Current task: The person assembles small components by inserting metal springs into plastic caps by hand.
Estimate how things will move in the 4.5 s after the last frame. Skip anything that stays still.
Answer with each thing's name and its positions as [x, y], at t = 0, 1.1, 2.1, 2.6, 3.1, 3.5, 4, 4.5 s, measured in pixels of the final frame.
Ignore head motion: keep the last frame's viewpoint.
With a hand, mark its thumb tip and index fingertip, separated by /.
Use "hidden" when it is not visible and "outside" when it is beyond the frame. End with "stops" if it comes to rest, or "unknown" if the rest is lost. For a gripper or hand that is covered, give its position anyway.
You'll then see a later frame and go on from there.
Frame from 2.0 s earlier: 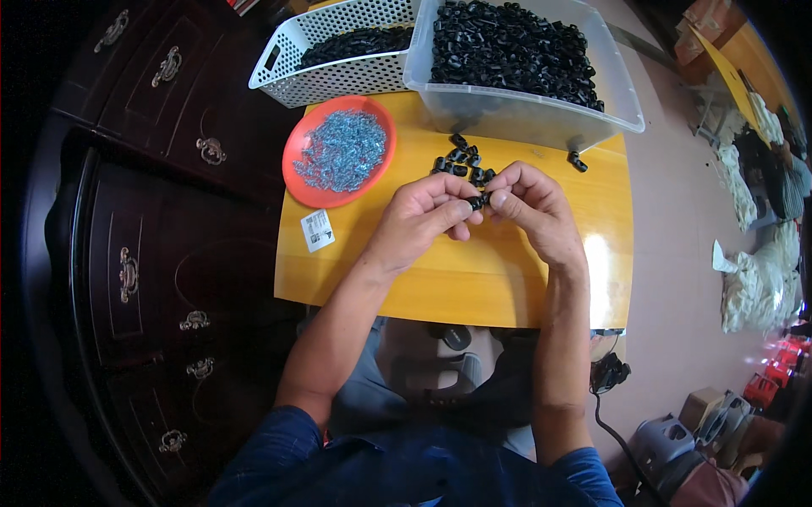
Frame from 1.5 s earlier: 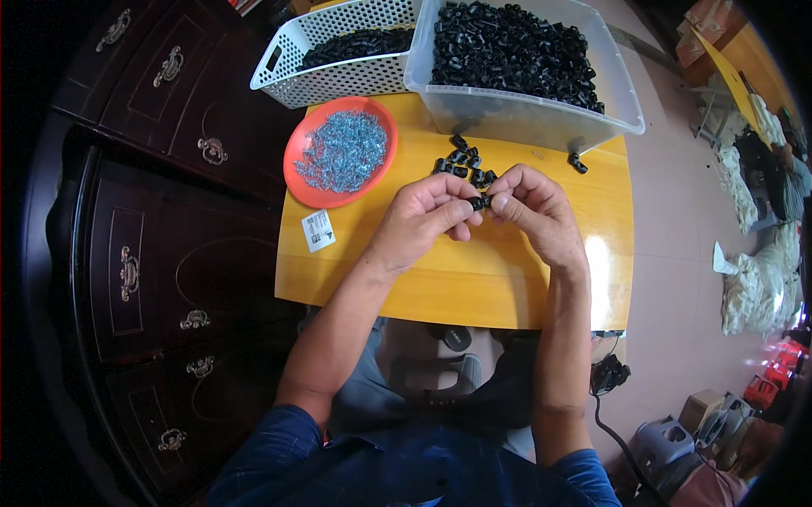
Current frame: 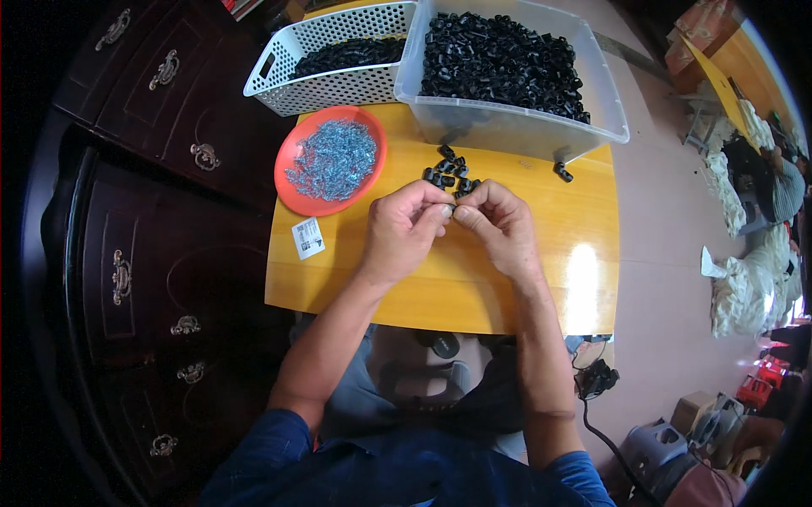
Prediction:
left hand: [445, 211]/[449, 205] [450, 216]/[449, 185] [461, 228]/[460, 198] [432, 205]/[430, 195] [427, 198]/[424, 190] [407, 185]/[407, 181] [402, 181]/[402, 175] [400, 183]/[399, 176]
right hand: [457, 213]/[464, 214] [458, 201]/[449, 202] [462, 216]/[456, 216] [392, 8]/outside outside/[170, 450] outside outside [469, 218]/[476, 205]

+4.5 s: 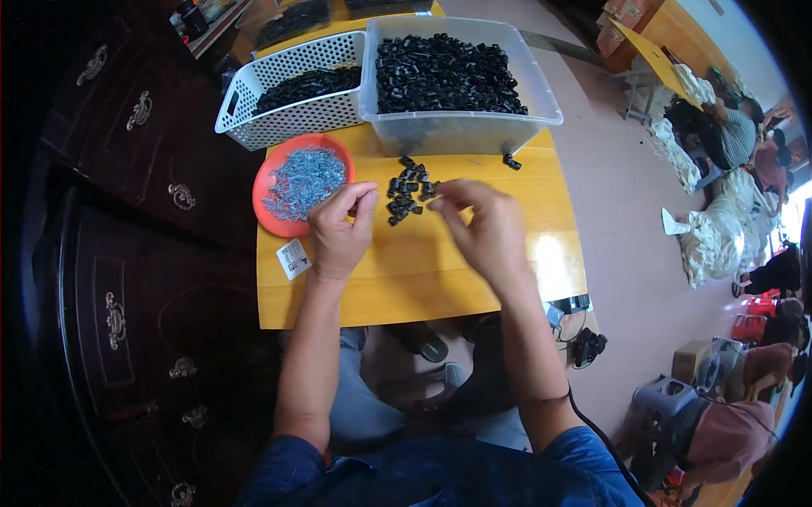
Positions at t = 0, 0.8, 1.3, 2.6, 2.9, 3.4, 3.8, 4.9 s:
left hand: [372, 193]/[371, 187] [409, 204]/[408, 193] [430, 211]/[433, 192] [428, 208]/[431, 199] [436, 212]/[438, 201] [435, 216]/[437, 205] [432, 219]/[435, 209] [412, 207]/[413, 191]
right hand: [438, 211]/[442, 200] [443, 211]/[441, 204] [439, 204]/[432, 199] [455, 195]/[456, 193] [453, 203]/[456, 199] [450, 212]/[455, 208] [443, 216]/[450, 212] [469, 174]/[470, 172]

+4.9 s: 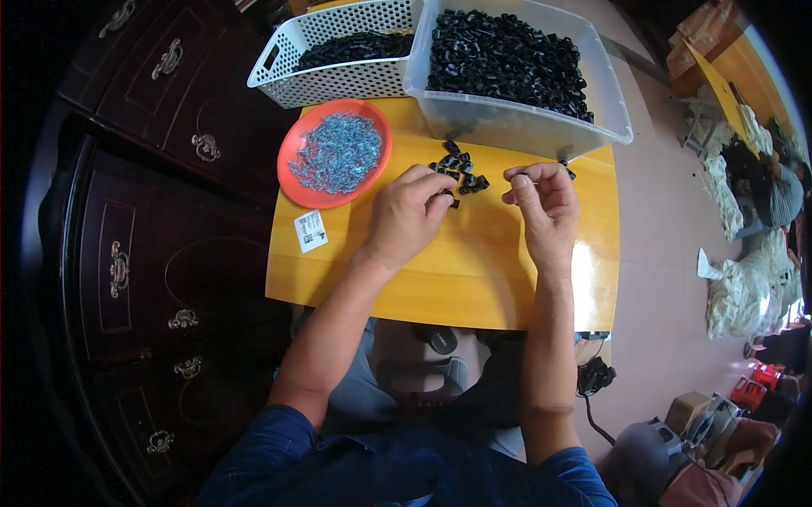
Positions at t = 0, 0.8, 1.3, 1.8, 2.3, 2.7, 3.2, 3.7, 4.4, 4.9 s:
black plastic cap: hidden [506, 179] [471, 196] [468, 200] [466, 207] [458, 203] [462, 190] [458, 197] [456, 207] hidden
left hand: [448, 199]/[453, 182] [463, 211]/[468, 197] [443, 185]/[449, 179] [450, 202]/[455, 193] [453, 209]/[456, 202] [454, 207]/[454, 203] [459, 203]/[461, 167] [463, 203]/[462, 179] [460, 216]/[460, 202] [319, 47]/[315, 31]
right hand: [518, 177]/[520, 174] [506, 186]/[506, 171] [475, 203]/[472, 193] [475, 203]/[469, 192] [472, 209]/[466, 198] [463, 208]/[461, 200] [471, 190]/[461, 187] [482, 186]/[464, 190] [467, 204]/[464, 209] [467, 210]/[467, 205]

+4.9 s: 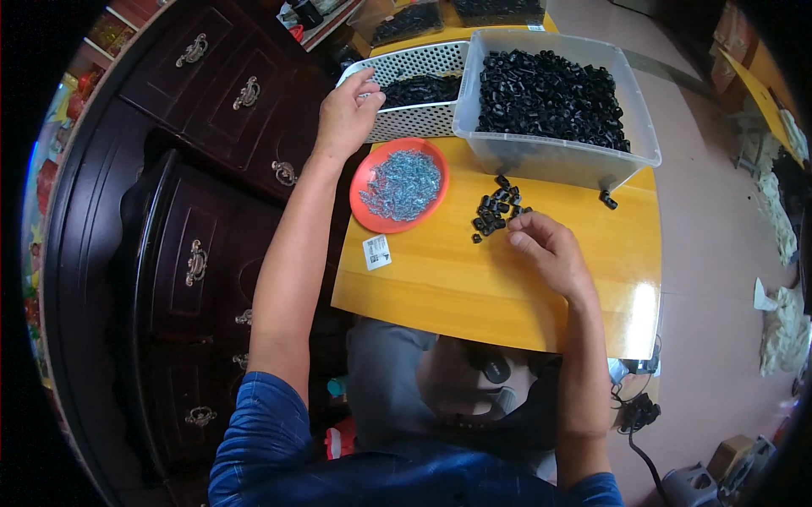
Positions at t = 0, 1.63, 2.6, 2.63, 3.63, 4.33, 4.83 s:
bunch of small metal springs: hidden hidden [368, 205] [367, 205] [542, 189] [562, 199] [562, 199]
left hand: [380, 93]/[376, 78] [373, 213]/[364, 195] [365, 206]/[369, 199] [365, 205]/[368, 198] [537, 193]/[540, 185] [562, 328]/[577, 292] [581, 343]/[593, 309]
right hand: [514, 239]/[515, 234] [720, 477]/[711, 482] unknown

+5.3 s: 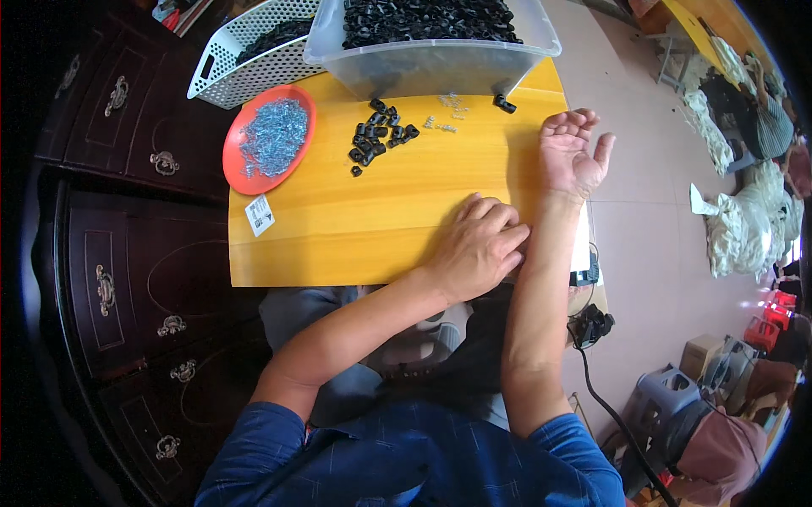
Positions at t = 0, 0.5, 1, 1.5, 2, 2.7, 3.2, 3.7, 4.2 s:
left hand: [518, 256]/[525, 232] [506, 242]/[508, 238] [430, 129]/[428, 118] [425, 115]/[423, 111] [418, 144]/[418, 134] [417, 161]/[413, 154] [418, 154]/[417, 166] [419, 152]/[418, 163] [416, 152]/[414, 158]
right hand: [614, 136]/[596, 121] [626, 138]/[615, 127] [574, 105]/[561, 97] [516, 99]/[507, 99] [435, 140]/[431, 160] [432, 160]/[433, 160] [433, 150]/[435, 154] [472, 125]/[478, 126] [469, 114]/[471, 111]

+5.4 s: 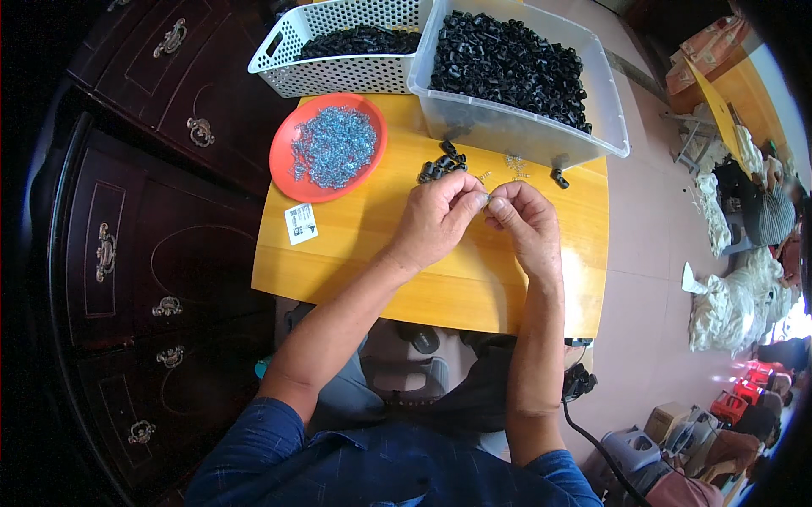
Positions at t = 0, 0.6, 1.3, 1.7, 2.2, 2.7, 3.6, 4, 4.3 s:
small metal spring: [488, 199] [487, 206] [487, 205] [493, 203] [474, 193] hidden hidden [471, 181] [476, 187]
black plastic cap: [562, 183] [562, 183] [562, 183] [562, 183] [562, 183] [562, 183] [528, 188] [509, 191] [489, 196]
left hand: [481, 197]/[479, 197] [479, 204]/[474, 207] [477, 203]/[476, 202] [484, 205]/[484, 200] [472, 194]/[470, 195] [465, 199]/[464, 201] [434, 173]/[435, 172] [459, 185]/[461, 178] [467, 189]/[470, 181]
right hand: [493, 201]/[492, 201] [530, 189]/[535, 187] [531, 190]/[525, 186] [498, 203]/[490, 209] [501, 210]/[505, 210] [540, 197]/[545, 192] [564, 192]/[567, 184] [509, 200]/[512, 180] [489, 207]/[490, 188]

